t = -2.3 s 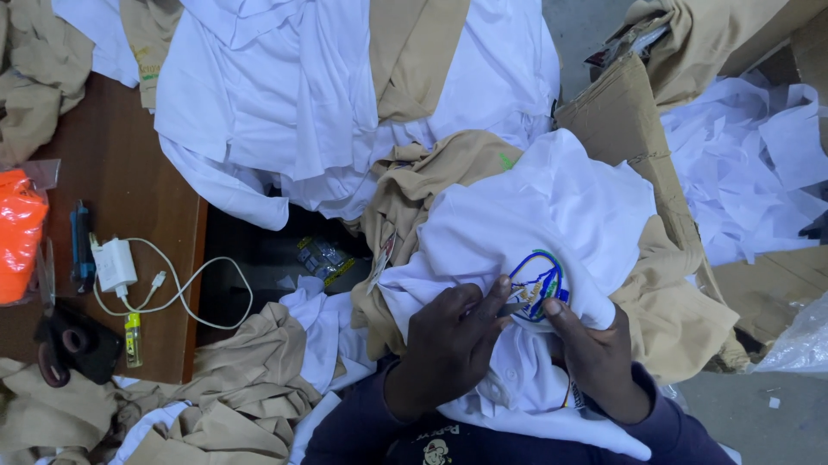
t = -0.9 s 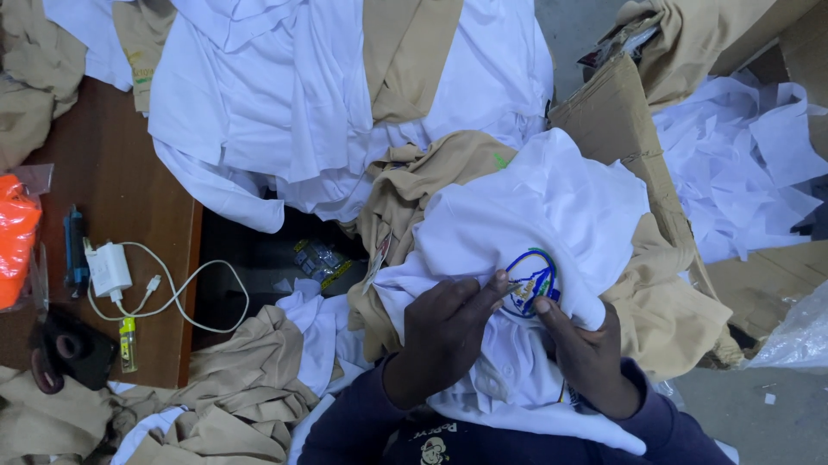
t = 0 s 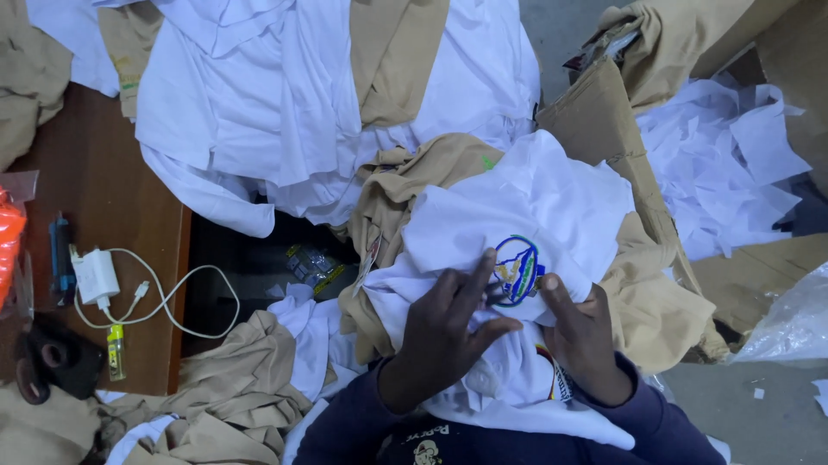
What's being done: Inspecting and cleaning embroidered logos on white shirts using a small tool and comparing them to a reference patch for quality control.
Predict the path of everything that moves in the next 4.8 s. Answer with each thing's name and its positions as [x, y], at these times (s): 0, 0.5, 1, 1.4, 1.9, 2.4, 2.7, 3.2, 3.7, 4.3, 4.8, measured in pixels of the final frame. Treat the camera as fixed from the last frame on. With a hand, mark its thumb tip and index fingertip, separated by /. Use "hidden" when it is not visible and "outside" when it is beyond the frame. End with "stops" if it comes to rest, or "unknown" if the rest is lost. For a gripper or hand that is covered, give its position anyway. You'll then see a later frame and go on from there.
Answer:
white shirt with round blue emblem: [510, 251] [521, 249] [512, 242] [498, 247] [497, 248] [493, 250] [492, 250] [495, 249] stops
small thread snips: [492, 293] [508, 299] [504, 328] [502, 330] [505, 328] [504, 328] [503, 328] [498, 321] [501, 319] stops
left hand: [520, 326]/[490, 255] [505, 304]/[508, 278] [505, 341]/[501, 300] [502, 341]/[496, 304] [503, 342]/[496, 302] [500, 343]/[495, 303] [498, 343]/[495, 303] [499, 334]/[493, 301] [502, 330]/[495, 298] [500, 322]/[498, 295] [499, 320]/[500, 298]
right hand: [546, 276]/[521, 263] [524, 304]/[540, 277] [520, 319]/[514, 302] [520, 322]/[523, 296] [528, 325]/[529, 303] [529, 324]/[533, 302] [525, 320]/[528, 301] [522, 318]/[523, 299] [518, 317]/[512, 288] stops

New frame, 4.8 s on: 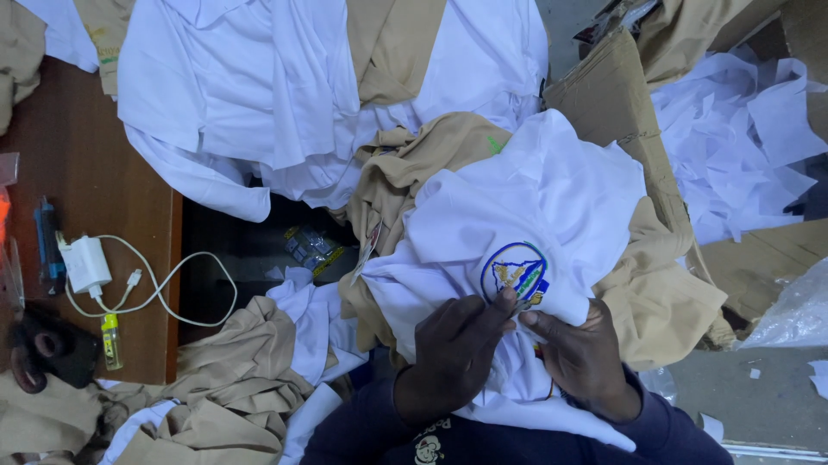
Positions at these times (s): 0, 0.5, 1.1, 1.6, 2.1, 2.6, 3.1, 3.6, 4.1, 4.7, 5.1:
white shirt with round blue emblem: [514, 242] [512, 244] [530, 269] [485, 253] [505, 233] [557, 192] stops
white shirt with ADS Kenya logo: hidden hidden hidden outside outside [307, 134] [424, 289] [361, 283] [371, 264] [374, 253] [374, 256]
small thread snips: [512, 311] [470, 316] [440, 274] hidden hidden hidden hidden hidden hidden hidden [400, 275]
left hand: [507, 316]/[510, 295] [486, 345]/[495, 289] [451, 302]/[464, 291] [336, 122]/[350, 105] outside [406, 330]/[433, 335] [462, 188]/[476, 192] [295, 254]/[313, 251] [433, 356]/[465, 338] [463, 391]/[493, 388] [436, 304]/[407, 255]
right hand: [522, 317]/[521, 278] [524, 320]/[522, 296] [623, 217]/[649, 191] [420, 279]/[412, 228] [427, 265]/[424, 218] [432, 286]/[416, 255] [441, 371]/[424, 323] [568, 263]/[582, 244] [555, 285]/[574, 268] [518, 297]/[495, 285] [499, 295]/[481, 267]

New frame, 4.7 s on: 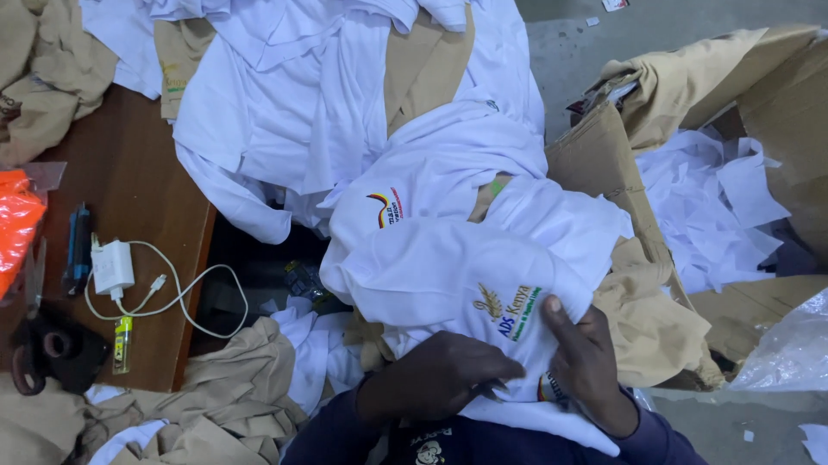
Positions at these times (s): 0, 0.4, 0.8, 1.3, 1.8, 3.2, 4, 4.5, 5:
white shirt with ADS Kenya logo: [440, 232] [437, 237] [430, 222] stops
small thread snips: hidden [439, 273] [483, 323] [488, 317] [489, 310] [481, 305] stops
left hand: [490, 384]/[519, 379] [470, 300]/[445, 256] [482, 332]/[482, 300] [478, 327]/[489, 299] [479, 322]/[481, 294] [476, 318]/[475, 289] [481, 309]/[478, 279] [473, 308]/[477, 287] [485, 313]/[482, 287]
right hand: [542, 298]/[518, 292] [524, 296]/[505, 276] [530, 292]/[511, 275] [529, 295]/[512, 280] [528, 298]/[514, 279] [547, 304]/[515, 289] [545, 310]/[512, 295] [545, 304]/[511, 291] [547, 305]/[518, 288]

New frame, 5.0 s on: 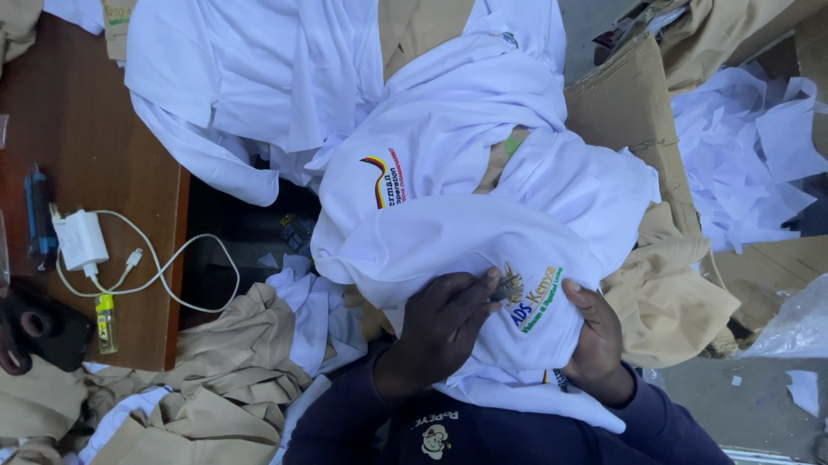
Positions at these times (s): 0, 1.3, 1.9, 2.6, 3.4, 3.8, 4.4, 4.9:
small thread snips: [498, 291] [499, 291] [499, 292] [504, 293] [504, 282] [497, 283] [506, 281] [499, 272]
left hand: [496, 300]/[495, 275] [494, 299]/[496, 273] [493, 299]/[494, 272] [500, 304]/[503, 274] [487, 291]/[501, 270] stops
right hand: [565, 285]/[531, 262] [566, 286]/[544, 269] [567, 284]/[535, 262] [567, 310]/[558, 294] [567, 289]/[542, 268] [569, 286]/[532, 261] [562, 280]/[524, 262] [564, 279]/[523, 267]

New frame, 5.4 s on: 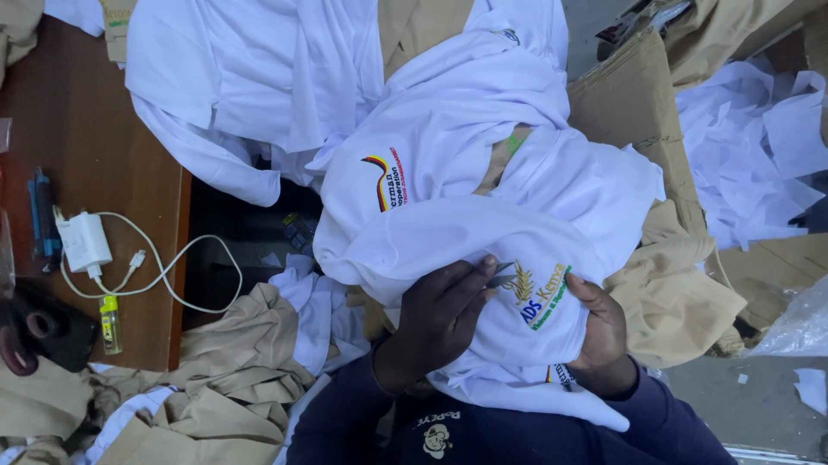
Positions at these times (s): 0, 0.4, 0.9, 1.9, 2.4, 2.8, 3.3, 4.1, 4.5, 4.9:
small thread snips: [499, 274] [502, 273] [500, 267] [500, 281] [499, 281] [498, 281] [501, 281] [504, 276] [505, 291] [514, 294]
left hand: [490, 287]/[500, 262] [487, 285]/[504, 264] [485, 279]/[501, 258] [481, 295]/[500, 273] [476, 290]/[501, 268] [473, 290]/[501, 268] [476, 287]/[501, 273] [476, 282]/[506, 269] [493, 300]/[509, 274] [497, 302]/[514, 279]
right hand: [574, 269]/[530, 258] [569, 272]/[528, 262] [567, 271]/[526, 262] [574, 263]/[547, 257] [569, 258]/[530, 256] [571, 259]/[533, 256] [567, 262]/[530, 261] [568, 269]/[538, 257] [559, 268]/[546, 249] [565, 267]/[558, 254]

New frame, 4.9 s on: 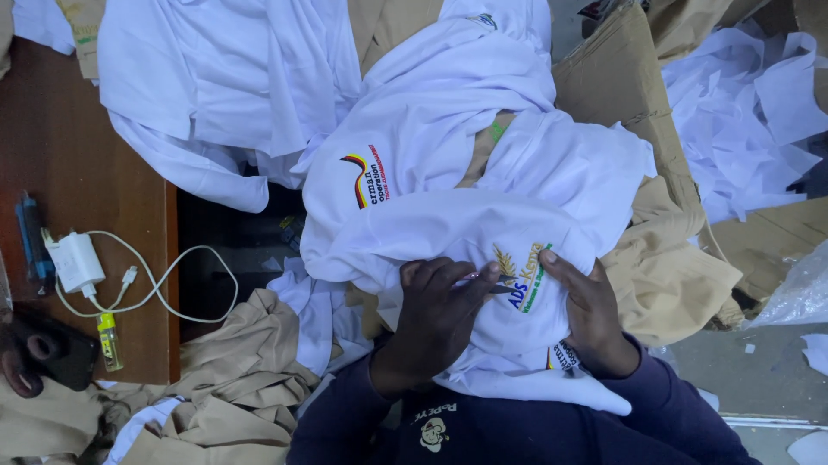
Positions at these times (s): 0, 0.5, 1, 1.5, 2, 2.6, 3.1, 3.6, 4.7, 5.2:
small thread snips: [499, 284] [500, 279] [500, 278] [498, 277] [500, 277] [501, 273] [500, 273] [504, 275] [518, 304] [524, 293]
left hand: [483, 293]/[498, 269] [474, 291]/[501, 272] [473, 290]/[498, 269] [481, 287]/[496, 266] [475, 285]/[500, 268] [477, 280]/[498, 262] [486, 287]/[499, 258] [486, 283]/[500, 259] [499, 308]/[514, 284] [503, 302]/[523, 276]
right hand: [551, 253]/[544, 240] [554, 254]/[551, 247] [554, 260]/[550, 249] [554, 264]/[549, 251] [550, 264]/[544, 249] [550, 265]/[544, 246] [549, 263]/[542, 241] [548, 269]/[539, 245] [549, 285]/[541, 251] [556, 281]/[538, 249]

